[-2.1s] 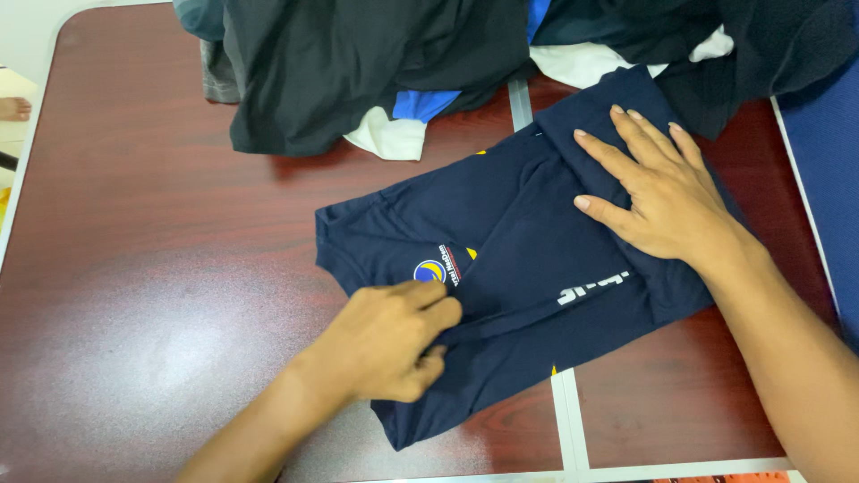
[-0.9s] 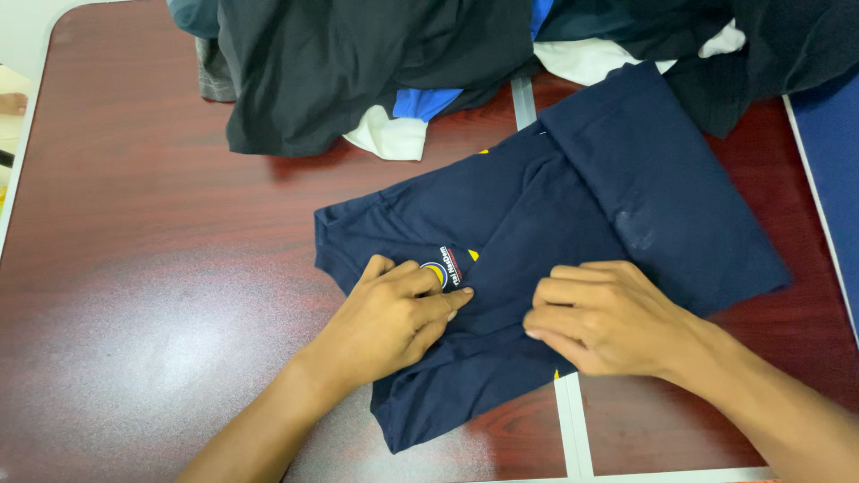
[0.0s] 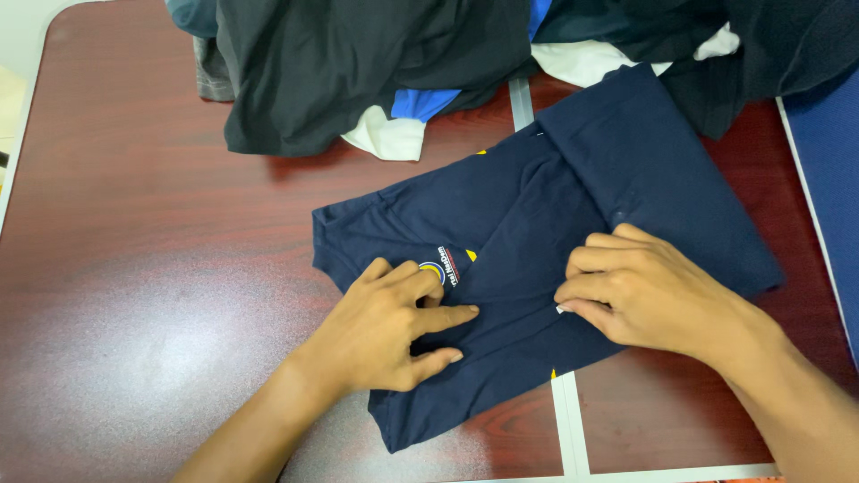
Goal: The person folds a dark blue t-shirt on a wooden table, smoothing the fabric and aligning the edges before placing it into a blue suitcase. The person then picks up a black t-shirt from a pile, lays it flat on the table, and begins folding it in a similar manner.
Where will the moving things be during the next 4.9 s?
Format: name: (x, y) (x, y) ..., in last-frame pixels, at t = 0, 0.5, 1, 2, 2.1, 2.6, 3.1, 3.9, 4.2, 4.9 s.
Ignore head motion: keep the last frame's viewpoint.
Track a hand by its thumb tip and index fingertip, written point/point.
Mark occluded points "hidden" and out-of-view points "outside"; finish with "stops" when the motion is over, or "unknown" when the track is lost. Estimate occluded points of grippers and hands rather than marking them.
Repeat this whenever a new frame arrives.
navy t-shirt with yellow print: (534, 258) (531, 256) (524, 254) (549, 250) (553, 250) (602, 244) (600, 248) (566, 261) (541, 280) (556, 300)
left hand: (452, 365)/(470, 320) (412, 276)/(427, 243) (333, 229)/(341, 212) (388, 251)/(390, 206) (382, 246)/(388, 207) (477, 215)/(501, 164) (632, 80)/(687, 67) (403, 225)/(455, 205) (371, 287)/(417, 258) (563, 279)/(570, 243)
right hand: (563, 311)/(564, 304) (557, 284)/(556, 271) (552, 266)/(538, 222) (672, 194)/(672, 179) (680, 187)/(680, 169) (733, 188)/(781, 138) (730, 218)/(773, 154) (604, 373)/(589, 352) (585, 421)/(568, 387) (585, 358)/(615, 335)

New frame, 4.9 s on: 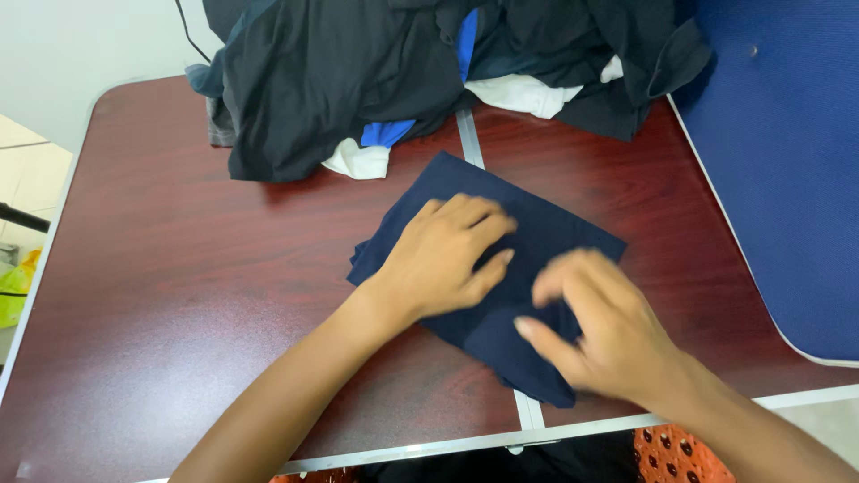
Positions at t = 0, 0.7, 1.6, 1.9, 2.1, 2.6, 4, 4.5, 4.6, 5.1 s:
navy t-shirt with yellow print: (503, 282) (493, 282) (490, 314) (500, 297) (520, 221) (492, 284) (471, 284) (480, 290) stops
left hand: (503, 261)/(506, 231) (453, 201)/(455, 158) (415, 313)/(427, 291) (407, 316)/(426, 292) (398, 274)/(404, 242) (360, 296)/(390, 284) (397, 297)/(390, 256) (401, 302)/(375, 315) (400, 308)/(374, 320) (402, 271)/(386, 289)
right hand: (527, 325)/(547, 300) (538, 329)/(588, 246) (578, 310)/(609, 249) (595, 309)/(574, 273) (613, 268)/(609, 245) (627, 288)/(595, 278) (372, 207)/(379, 197) (367, 221)/(375, 209) (367, 215)/(376, 204) (374, 199)/(385, 188)

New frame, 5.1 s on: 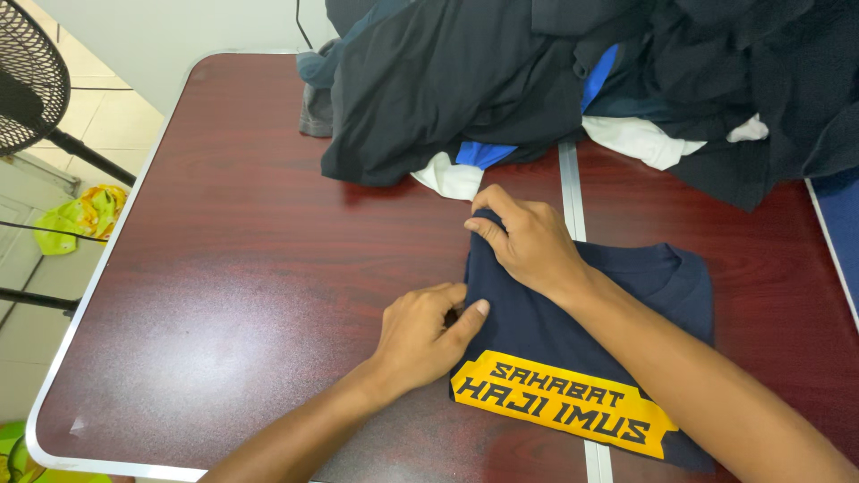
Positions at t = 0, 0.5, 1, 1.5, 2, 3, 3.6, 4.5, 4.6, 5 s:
navy t-shirt with yellow print: (570, 338) (576, 335) (583, 333) (574, 342) (577, 341) (597, 334) stops
left hand: (485, 305)/(463, 318) (476, 307)/(459, 262) (483, 288)/(476, 236) (699, 333)/(722, 319) (735, 322)/(720, 318) (616, 318)/(610, 255) (495, 277)/(514, 250) (469, 362)/(482, 350) (470, 366)/(482, 355) (483, 353)/(448, 365)
right hand: (468, 223)/(480, 213) (522, 185)/(532, 187) (688, 379)/(718, 363) (674, 393)/(708, 401) (707, 396)/(722, 407) (719, 394)/(722, 397) (585, 389)/(581, 307) (514, 380)/(493, 323) (512, 380)/(491, 319) (520, 365)/(500, 303)

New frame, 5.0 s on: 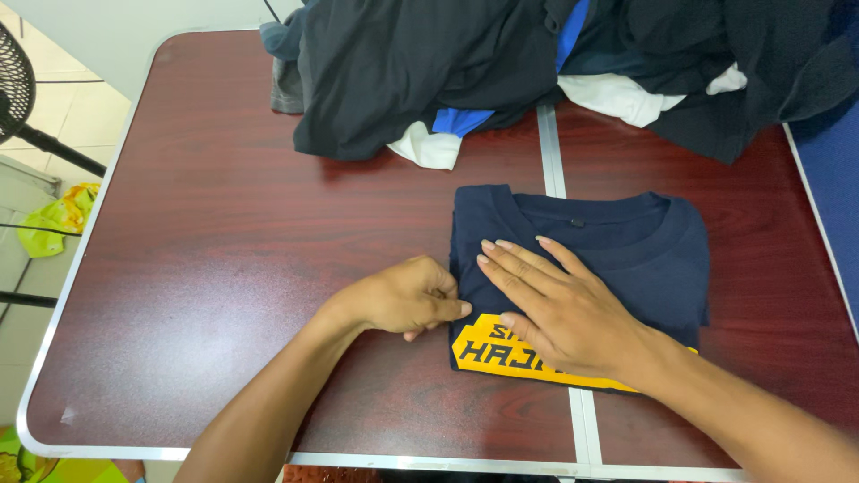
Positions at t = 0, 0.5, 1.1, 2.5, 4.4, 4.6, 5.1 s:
navy t-shirt with yellow print: (580, 288) (585, 294) (587, 286) (587, 286) (627, 249) (813, 253) hidden
blue suitcase with white trim: (832, 174) (832, 174) (832, 174) outside outside stops
left hand: (470, 312)/(435, 325) (473, 283)/(446, 290) (501, 313)/(516, 243) (520, 274)/(513, 199) unknown
right hand: (506, 321)/(485, 261) (574, 243)/(569, 204) (788, 268)/(845, 207) outside (661, 327)/(691, 271) (802, 390)/(842, 318) unknown

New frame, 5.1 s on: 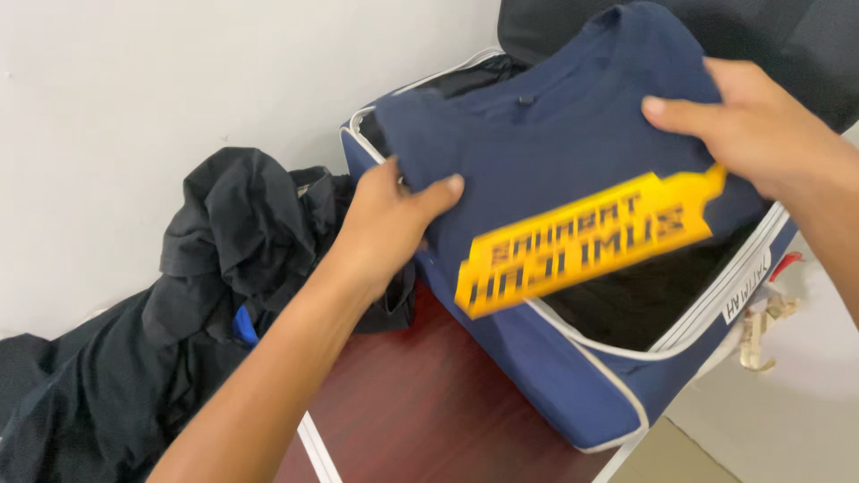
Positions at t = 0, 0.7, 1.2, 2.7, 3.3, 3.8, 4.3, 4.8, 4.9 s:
navy t-shirt with yellow print: (564, 168) (481, 159) (465, 190) (465, 190) (465, 190) hidden hidden hidden hidden
blue suitcase with white trim: (597, 288) (597, 288) (597, 288) (587, 217) (486, 257) (289, 334) stops
black t-shirt: (248, 235) (248, 235) (248, 235) (248, 235) (248, 235) (248, 235) (237, 239) (203, 384) (231, 396)
left hand: (459, 181)/(453, 165) (428, 165)/(423, 165) (420, 165)/(419, 159) (273, 424)/(258, 409) (265, 435)/(254, 417) (260, 442)/(249, 423) (257, 444)/(245, 428) (231, 464)/(139, 445) (215, 463)/(172, 431)
right hand: (649, 112)/(637, 96) (493, 140)/(502, 126) (498, 148)/(502, 134) (828, 16)/outside unknown

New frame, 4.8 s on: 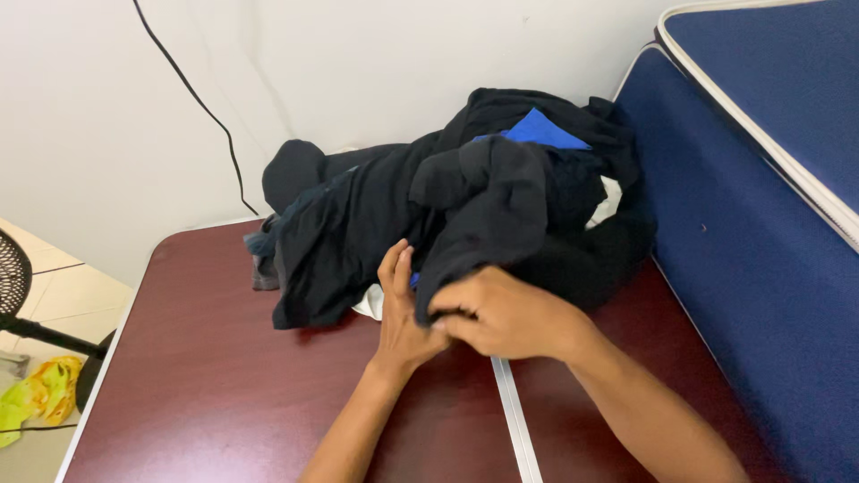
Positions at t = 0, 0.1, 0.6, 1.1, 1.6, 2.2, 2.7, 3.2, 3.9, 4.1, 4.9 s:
black t-shirt: (503, 221) (506, 245) (416, 293) (434, 282) (437, 286) (459, 288) (463, 285) (461, 299) (438, 290) stops
left hand: (460, 302)/(410, 248) (447, 294)/(429, 252) (307, 237)/(322, 225) (285, 245)/(297, 237) (295, 253)/(289, 236) (449, 292)/(444, 283) (456, 307)/(437, 279) (379, 268)/(385, 249) (273, 303)/(293, 251) (449, 320)/(429, 295) (327, 266)/(340, 262)
right hand: (444, 329)/(438, 323) (432, 347)/(428, 340) (492, 297)/(457, 211) (554, 172)/(558, 159) (626, 173)/(653, 145) (614, 216)/(635, 210) (481, 247)/(479, 234) (453, 276)/(438, 256) (487, 245)/(464, 229) (481, 256)/(451, 241) (524, 229)/(508, 205)

